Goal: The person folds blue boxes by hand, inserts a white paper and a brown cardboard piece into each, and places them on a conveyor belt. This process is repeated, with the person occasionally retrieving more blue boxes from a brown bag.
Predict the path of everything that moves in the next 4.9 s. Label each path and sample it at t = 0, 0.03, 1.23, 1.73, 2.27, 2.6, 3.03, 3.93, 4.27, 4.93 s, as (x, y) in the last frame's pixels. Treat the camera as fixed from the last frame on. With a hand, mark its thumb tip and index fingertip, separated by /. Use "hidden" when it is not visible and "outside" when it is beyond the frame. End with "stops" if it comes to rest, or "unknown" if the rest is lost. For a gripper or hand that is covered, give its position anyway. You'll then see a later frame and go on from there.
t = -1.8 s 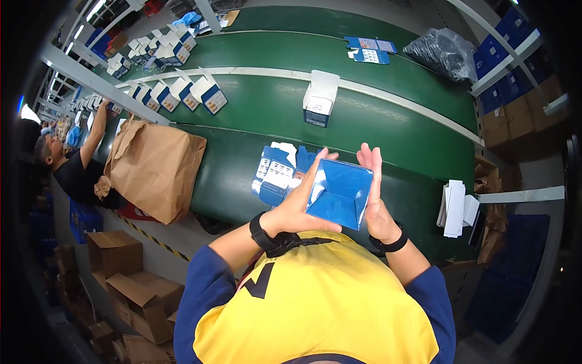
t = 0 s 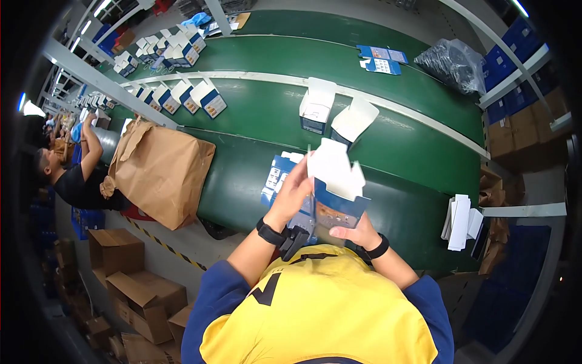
blue and white carton: (337, 187) (341, 190) (386, 215) (381, 216) (377, 218) (383, 208) (368, 149) (358, 123) stops
blue and white carton: (280, 184) (280, 184) (280, 184) (280, 184) (280, 184) (280, 184) (280, 184) (312, 195) (353, 200) (402, 212)
left hand: (319, 178)/(309, 156) (322, 184)/(315, 159) (355, 230)/(367, 208) (358, 237)/(364, 196) (354, 246)/(365, 191) (371, 231)/(363, 171) (325, 189)/(335, 164) (304, 173)/(289, 168) (338, 205)/(335, 167) (355, 221)/(362, 182)
right hand: (326, 225)/(343, 178) (327, 225)/(348, 175) (394, 206)/(399, 161) (368, 215)/(376, 181) (367, 211)/(368, 176) (403, 211)/(390, 166) (374, 164)/(384, 140) (327, 215)/(344, 186) (341, 222)/(370, 171) (386, 222)/(385, 168)

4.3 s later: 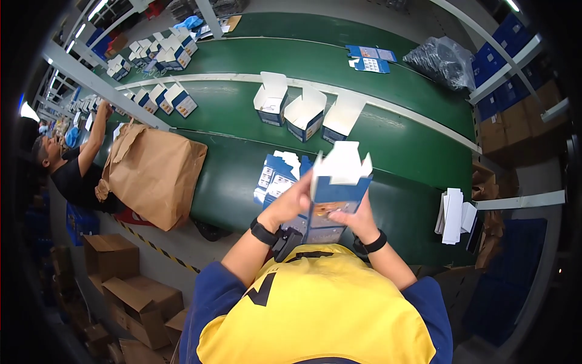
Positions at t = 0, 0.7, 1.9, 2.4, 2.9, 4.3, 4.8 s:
blue and white carton: (337, 189) (381, 197) (369, 203) (365, 208) (365, 189) (346, 117) (346, 117)
blue and white carton: (280, 182) (280, 182) (280, 182) (280, 182) (280, 182) (329, 183) (362, 188)
left hand: (326, 199)/(322, 162) (344, 215)/(349, 175) (350, 233)/(359, 190) (350, 238)/(359, 178) (354, 214)/(359, 169) (307, 162)/(307, 155) (350, 213)/(332, 157)
right hand: (329, 216)/(358, 165) (373, 213)/(372, 161) (357, 208)/(361, 176) (363, 209)/(355, 173) (390, 168)/(374, 153) (334, 215)/(342, 168) (368, 220)/(376, 155)

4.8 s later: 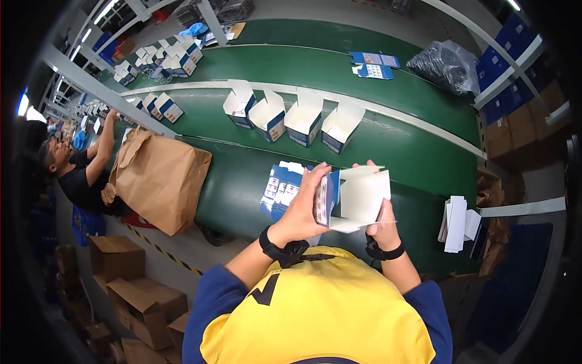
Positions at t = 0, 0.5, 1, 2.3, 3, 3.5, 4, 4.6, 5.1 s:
blue and white carton: (353, 198) (361, 209) (360, 210) (371, 201) (359, 134) stops
blue and white carton: (286, 190) (286, 190) (286, 190) (286, 190) (318, 200) (334, 198) (387, 198) (395, 217) (396, 220)
left hand: (341, 224)/(325, 167) (347, 234)/(351, 195) (353, 237)/(354, 195) (357, 217)/(367, 189) (314, 207)/(299, 186) (329, 177)/(318, 172) (380, 239)/(367, 182) (373, 234)/(384, 205) (383, 247)/(387, 211)
right hand: (358, 232)/(371, 164) (379, 205)/(380, 160) (363, 216)/(368, 186) (399, 177)/(390, 160) (357, 158)/(382, 136) (352, 212)/(360, 188) (375, 224)/(381, 180) (402, 216)/(399, 175) (395, 231)/(400, 197)

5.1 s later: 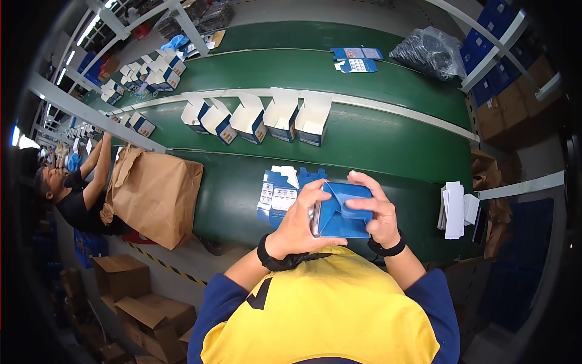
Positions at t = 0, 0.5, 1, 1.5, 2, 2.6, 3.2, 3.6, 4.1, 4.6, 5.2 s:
blue and white carton: (344, 210) (339, 222) (363, 213) (373, 187) (390, 197) stops
brown and white cardboard insert: (454, 210) (454, 210) (454, 210) (454, 210) (457, 214) (407, 196) (415, 216) (400, 222) (410, 215) (418, 220) (417, 214)
white paper leaflet: (471, 208) (471, 208) (471, 208) (471, 208) (471, 208) (471, 208) (471, 208) (471, 208) (475, 214) (487, 214) (413, 225)
left hand: (343, 244)/(338, 201) (336, 253)/(346, 205) (360, 235)/(347, 178) (337, 223)/(350, 203) (351, 219)/(355, 207) (405, 209)/(402, 193) (404, 222)/(406, 211) (385, 231)/(392, 216) (395, 225)/(403, 205) (399, 222)/(406, 203) (392, 234)/(400, 216)
right hand: (352, 224)/(352, 184) (337, 222)/(334, 188) (399, 202)/(380, 161) (360, 206)/(381, 173) (443, 229)/(458, 225) (408, 221)/(412, 207) (426, 223)/(431, 202) (463, 220)/(470, 218) (477, 223)/(483, 213) (489, 221)/(488, 217) (422, 221)/(423, 210)

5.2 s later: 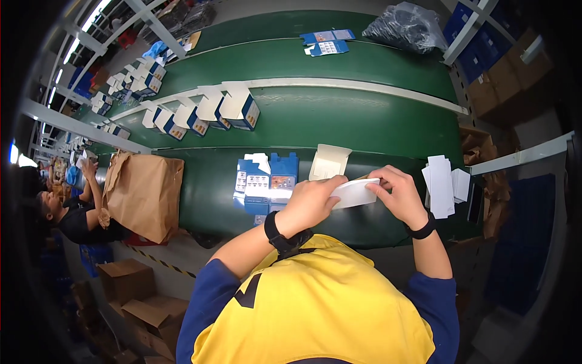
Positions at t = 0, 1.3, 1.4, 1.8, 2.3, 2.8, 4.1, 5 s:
blue and white carton: (328, 164) (328, 164) (328, 164) (339, 167) (353, 175) (363, 169) (359, 172) (366, 176)
brown and white cardboard insert: (356, 181) (343, 176) (346, 176) (345, 156) (352, 172) (369, 161) (355, 174) (361, 178)
white paper leaflet: (355, 194) (343, 178) (345, 178) (339, 176) (358, 170) (373, 158) (357, 173) hidden
left hand: (335, 204)/(344, 185) (330, 182)/(325, 155) (324, 181)/(317, 150) (335, 192)/(335, 154) (346, 198)/(342, 160) (358, 197)/(352, 158) (348, 199)/(344, 158) (360, 201)/(353, 165)
right hand: (370, 189)/(371, 176) (362, 188)/(359, 169) (362, 188)/(359, 169) (355, 174)/(356, 156) (375, 181)/(363, 163) (385, 170)/(381, 149) (353, 189)/(350, 175) (362, 192)/(356, 189)

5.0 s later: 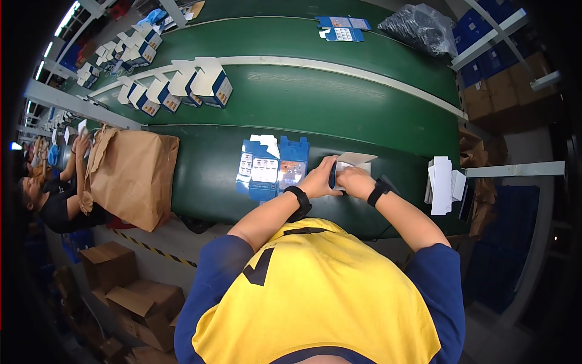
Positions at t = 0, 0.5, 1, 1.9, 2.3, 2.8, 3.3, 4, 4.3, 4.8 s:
blue and white carton: (350, 169) (356, 171) (360, 174) (362, 168) (359, 111) (362, 81) stops
blue and white carton: (272, 168) (272, 168) (272, 168) (272, 168) (272, 168) (301, 176) (297, 169) (317, 166) (315, 166) (328, 154)
brown and white cardboard insert: (344, 171) (351, 174) (353, 177) (358, 173) (354, 117) (358, 86) stops
left hand: (340, 195)/(336, 156) (344, 194)/(341, 156) (345, 194)/(343, 158) (347, 190)/(342, 155) (322, 160)/(302, 130) (298, 180)/(284, 163) (292, 164)/(272, 154) (313, 168)/(305, 155) (324, 162)/(311, 150) (342, 138)/(329, 125)
right hand: (344, 185)/(337, 182) (350, 184)/(345, 169) (349, 183)/(345, 168) (375, 192)/(375, 177) (357, 135)/(358, 134) (331, 170)/(335, 158) (321, 180)/(323, 166) (353, 173)/(359, 168) (351, 172)/(351, 167) (352, 177)/(353, 149)

